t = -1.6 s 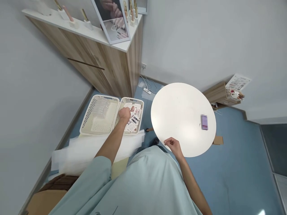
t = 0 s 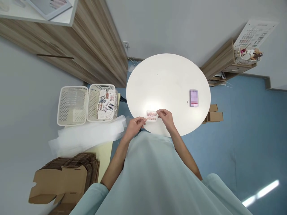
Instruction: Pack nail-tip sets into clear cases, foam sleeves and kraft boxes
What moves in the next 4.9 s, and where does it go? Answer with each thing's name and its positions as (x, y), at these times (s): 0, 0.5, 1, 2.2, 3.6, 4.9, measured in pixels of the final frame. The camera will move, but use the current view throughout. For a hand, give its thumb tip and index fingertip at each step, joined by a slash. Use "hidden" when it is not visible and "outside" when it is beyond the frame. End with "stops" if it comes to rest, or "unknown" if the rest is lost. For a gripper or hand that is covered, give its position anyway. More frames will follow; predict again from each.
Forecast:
white card of pink nail tips: (152, 115) (150, 120) (141, 117) (142, 116) (145, 116) (148, 119)
left hand: (147, 119)/(146, 122) (146, 124)/(150, 121) (143, 122)/(136, 119) (143, 122)/(140, 116) (140, 116)/(141, 120) (146, 119)/(144, 115)
right hand: (157, 111)/(157, 113) (153, 113)/(154, 118) (143, 114)/(145, 116) (145, 113)/(146, 115) (150, 112)/(151, 115) (152, 114)/(153, 117)

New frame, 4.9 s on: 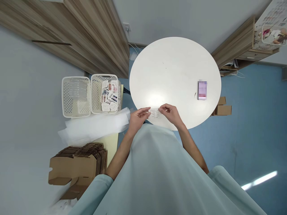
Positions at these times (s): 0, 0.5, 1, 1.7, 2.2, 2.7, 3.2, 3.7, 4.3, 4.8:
white card of pink nail tips: (154, 113) (154, 110) (154, 110) (145, 112) hidden hidden hidden hidden hidden hidden
clear hinged plastic case: hidden hidden hidden hidden hidden hidden (71, 98) (76, 101) (138, 122) (156, 116)
left hand: (152, 112)/(150, 108) (150, 107)/(151, 112) (152, 113)/(151, 114) (128, 123)/(128, 122) (103, 121)/(105, 119) (77, 101)/(63, 99) (79, 98)/(63, 96) (86, 103)/(62, 93) (137, 123)/(141, 105) (159, 124)/(156, 107)
right hand: (159, 108)/(160, 111) (159, 112)/(159, 112) (156, 116)/(157, 107) (147, 115)/(144, 106) (130, 116)/(127, 106) (111, 118)/(108, 108) (116, 118)/(114, 106) (113, 118)/(112, 104) (143, 128)/(135, 112) (156, 125)/(156, 107)

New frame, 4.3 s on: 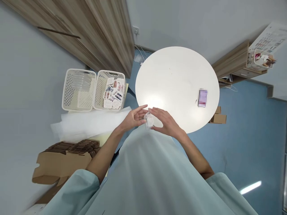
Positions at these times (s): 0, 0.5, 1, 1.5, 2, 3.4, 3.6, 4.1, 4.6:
white card of pink nail tips: hidden hidden (152, 112) (152, 112) hidden (155, 110) (155, 114) (154, 116) (155, 118)
clear hinged plastic case: (148, 120) (163, 116) (161, 120) (159, 112) (145, 113) (150, 110) (153, 110) (155, 110) (156, 113)
left hand: (148, 121)/(149, 105) (167, 124)/(164, 108) (161, 126)/(160, 111) (154, 121)/(151, 104) (143, 117)/(142, 107) (149, 116)/(147, 107) (152, 117)/(150, 107) (152, 115)/(151, 107) (152, 117)/(152, 110)
right hand: (151, 127)/(146, 111) (162, 126)/(164, 108) (162, 128)/(160, 113) (168, 110)/(166, 112) (153, 105)/(153, 108) (156, 111)/(158, 110) (157, 113)/(159, 112) (157, 115)/(156, 113) (164, 102)/(163, 105)

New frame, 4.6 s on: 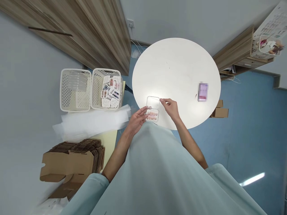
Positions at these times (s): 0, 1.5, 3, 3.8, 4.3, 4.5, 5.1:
white card of pink nail tips: (152, 115) (150, 113) (144, 108) (146, 107) stops
clear hinged plastic case: (152, 110) (150, 113) (144, 108) (146, 107) stops
left hand: (148, 115)/(148, 107) (144, 112)/(145, 105) (142, 112)/(139, 108) (142, 111)/(141, 108) (105, 123)/(98, 122) (100, 126)/(93, 125) (94, 127)/(96, 125)
right hand: (160, 99)/(160, 102) (156, 118)/(159, 114) (147, 112)/(150, 113) (149, 110)/(151, 110) (124, 113)/(126, 112) (114, 118)/(115, 116) (113, 122)/(115, 119)

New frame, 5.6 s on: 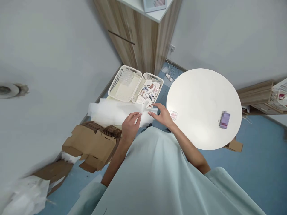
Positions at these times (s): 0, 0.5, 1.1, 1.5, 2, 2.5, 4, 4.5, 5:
white card of pink nail tips: (174, 115) (174, 115) (174, 115) (174, 115) (174, 115) (174, 115) (175, 114) (189, 120) (192, 124)
clear hinged plastic case: (174, 115) (174, 115) (174, 115) (174, 115) (174, 115) (174, 115) (175, 114) (190, 120) (192, 124)
white foam sheet: (143, 113) (185, 108) (201, 119) (193, 118) (192, 118) (196, 118) (199, 117) (197, 115) (199, 117)
left hand: (139, 116)/(142, 115) (185, 117)/(187, 117) (201, 120)/(196, 120) (189, 121)/(188, 118) (188, 120)/(187, 120) (198, 121)/(195, 123) (173, 119)/(176, 113) (187, 124)/(191, 117) (188, 126)/(194, 121)
right hand: (148, 111)/(150, 104) (195, 115)/(195, 109) (209, 120)/(207, 122) (198, 123)/(199, 125) (195, 121)/(196, 123) (199, 122)/(196, 122) (208, 125)/(208, 125) (206, 121)/(206, 121) (205, 127)/(206, 126)

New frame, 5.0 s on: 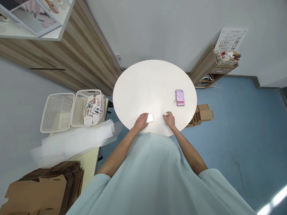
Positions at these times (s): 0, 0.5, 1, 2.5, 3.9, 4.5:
white foam sheet: (155, 109) (155, 109) (147, 107) (146, 108) (145, 107) (145, 105)
left hand: (146, 123)/(150, 115) (148, 124)/(149, 116) (143, 118)/(144, 118) (146, 120)/(147, 116) (147, 119)/(143, 115) (144, 116)/(146, 110)
right hand: (164, 115)/(166, 113) (162, 119)/(163, 121) (147, 123)/(148, 124) (152, 120)/(154, 118) (152, 116)/(152, 115) (153, 114)/(149, 111)

